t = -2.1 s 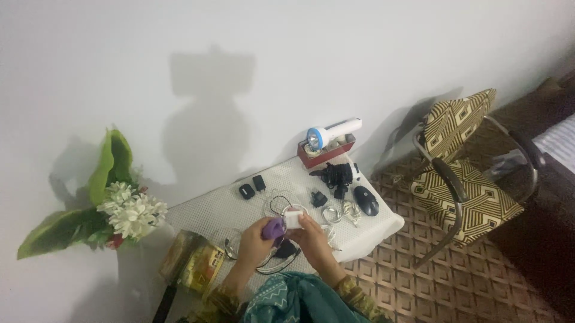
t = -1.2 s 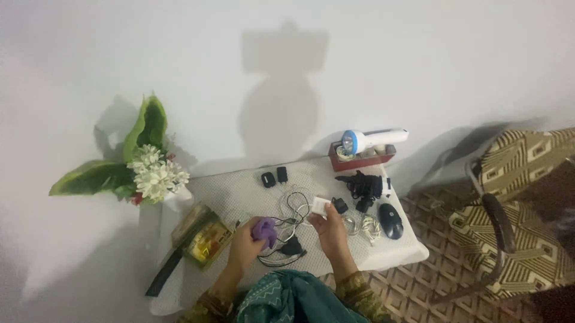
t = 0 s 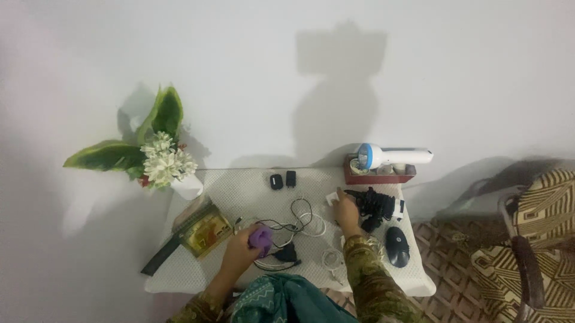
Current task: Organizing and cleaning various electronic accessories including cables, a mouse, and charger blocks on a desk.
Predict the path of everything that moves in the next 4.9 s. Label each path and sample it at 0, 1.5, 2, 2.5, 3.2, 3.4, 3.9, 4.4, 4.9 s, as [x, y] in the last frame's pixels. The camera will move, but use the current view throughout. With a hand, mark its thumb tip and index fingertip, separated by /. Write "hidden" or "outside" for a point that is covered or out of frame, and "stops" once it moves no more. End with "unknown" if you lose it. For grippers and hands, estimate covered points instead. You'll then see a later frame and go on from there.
purple cleaning cloth: [261, 240] [274, 244] [271, 239] [249, 226] [228, 235] [231, 233] [245, 205] [261, 218] [261, 217]
black earbud case: [276, 181] [276, 181] [276, 181] [276, 181] [273, 177] [275, 178] [271, 200] [281, 217] [284, 216]
left hand: [264, 245]/[258, 226] [275, 253]/[277, 234] [269, 249]/[276, 230] [249, 236]/[253, 219] [231, 238]/[231, 221] [231, 233]/[230, 221] [246, 206]/[248, 206] [273, 226]/[275, 201] [269, 222]/[276, 205]

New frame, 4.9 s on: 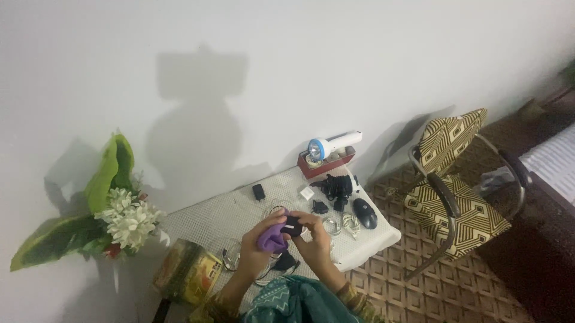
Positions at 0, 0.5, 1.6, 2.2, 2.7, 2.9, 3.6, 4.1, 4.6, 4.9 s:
purple cleaning cloth: [273, 237] [265, 232] [267, 232] [259, 233] stops
left hand: [281, 238]/[283, 219] [276, 226]/[274, 215] [283, 230]/[275, 209] [273, 223]/[268, 218] [274, 225]/[270, 216] [277, 227]/[273, 215] [271, 230]/[271, 217] [269, 232]/[269, 217] [266, 234]/[270, 218] [262, 232]/[270, 218]
right hand: [287, 233]/[300, 221] [284, 228]/[291, 212] [284, 230]/[283, 216] [280, 237]/[286, 223] [280, 235]/[285, 220] [280, 233]/[285, 218] [284, 233]/[290, 218] [282, 235]/[291, 223] stops

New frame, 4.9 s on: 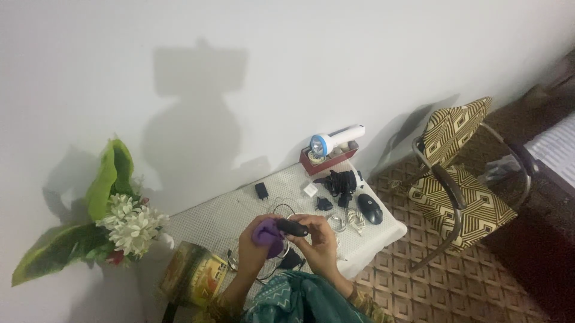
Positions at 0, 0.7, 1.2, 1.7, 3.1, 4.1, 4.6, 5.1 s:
purple cleaning cloth: [267, 236] [266, 235] [264, 235] [271, 239] [267, 235] [284, 236] [272, 231] [286, 234]
left hand: [270, 234]/[277, 219] [275, 223]/[276, 218] [268, 223]/[272, 216] [272, 224]/[283, 215] [282, 227]/[279, 220] [300, 242]/[291, 215] [285, 222]/[280, 209] [301, 238]/[289, 212]
right hand: [289, 239]/[301, 224] [288, 240]/[301, 226] [286, 240]/[299, 225] [286, 235]/[293, 222] [282, 242]/[292, 219] stops

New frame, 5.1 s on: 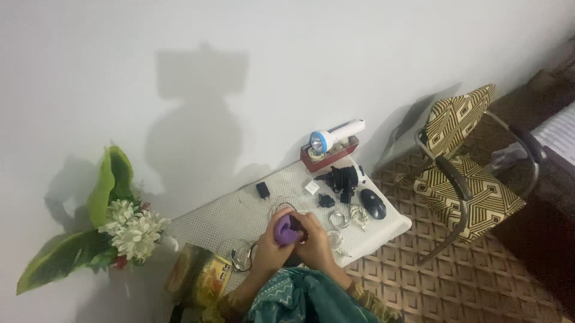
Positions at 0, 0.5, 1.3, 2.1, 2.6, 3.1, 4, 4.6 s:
purple cleaning cloth: [286, 231] [275, 234] [259, 236] [267, 239] [268, 237] [266, 234] [262, 243] [264, 240]
black earbud case: [297, 227] [296, 224] [308, 194] [296, 184] [294, 179] [294, 179] [294, 179] [288, 167]
black charger block: [262, 189] [262, 189] [262, 189] [262, 189] [263, 191] [273, 195] [276, 233] [276, 233]
left hand: [301, 235]/[288, 210] [289, 227]/[282, 211] [254, 234]/[248, 222] [259, 245]/[256, 240] [261, 247]/[254, 243] [259, 239]/[256, 238] [251, 225]/[247, 222] [245, 229]/[240, 224]
right hand: [291, 236]/[291, 213] [289, 237]/[297, 212] [312, 196]/[315, 193] [302, 181]/[303, 175] [261, 215]/[259, 199] [268, 213]/[267, 201] [300, 192]/[298, 183] [285, 178]/[288, 158]

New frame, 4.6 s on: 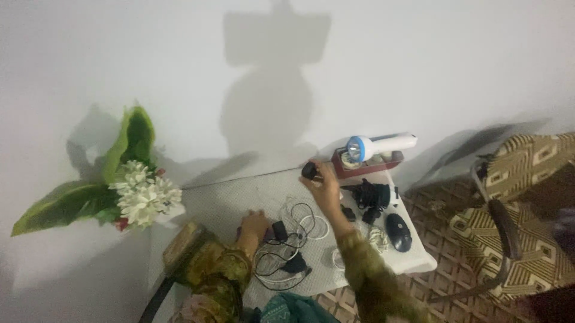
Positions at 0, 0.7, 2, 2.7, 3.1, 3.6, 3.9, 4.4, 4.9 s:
black earbud case: [310, 170] [345, 238] [359, 257] [357, 250] [355, 255] [347, 254] [349, 247] [350, 245] [343, 207]
left hand: [251, 217]/[248, 210] [257, 218]/[254, 211] [258, 224]/[256, 215] [258, 219]/[254, 208] [261, 218]/[254, 208] [265, 218]/[257, 208] [260, 220]/[256, 208] [259, 222]/[256, 208] [257, 217]/[255, 208]
right hand: [304, 181]/[313, 162] [378, 247]/[334, 225] [383, 249]/[335, 256] [381, 244]/[340, 254] [378, 245]/[340, 259] [372, 246]/[334, 261] [385, 252]/[339, 243] [394, 263]/[357, 238] [365, 221]/[354, 202]

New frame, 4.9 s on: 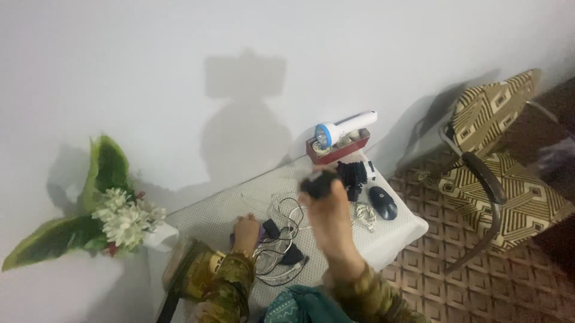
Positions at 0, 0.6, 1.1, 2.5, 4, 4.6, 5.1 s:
purple cleaning cloth: [261, 231] [261, 241] [238, 228] [253, 219] [264, 245] [258, 238] [271, 232]
black earbud case: [319, 185] [300, 183] [299, 178] stops
black charger block: [271, 228] [271, 228] [265, 218] [240, 239] [264, 261] [257, 260] [271, 248]
left hand: [254, 224]/[251, 217] [242, 222]/[235, 213] [248, 216]/[242, 204] [260, 217]/[260, 219] [271, 254]/[266, 236] [265, 247]/[268, 233] [277, 235]/[274, 225]
right hand: [330, 184]/[319, 171] [298, 185]/[298, 178] [280, 213]/[280, 208] [244, 250]/[261, 223] [289, 248]/[284, 249] [279, 240]/[270, 250] [294, 236]/[281, 241]

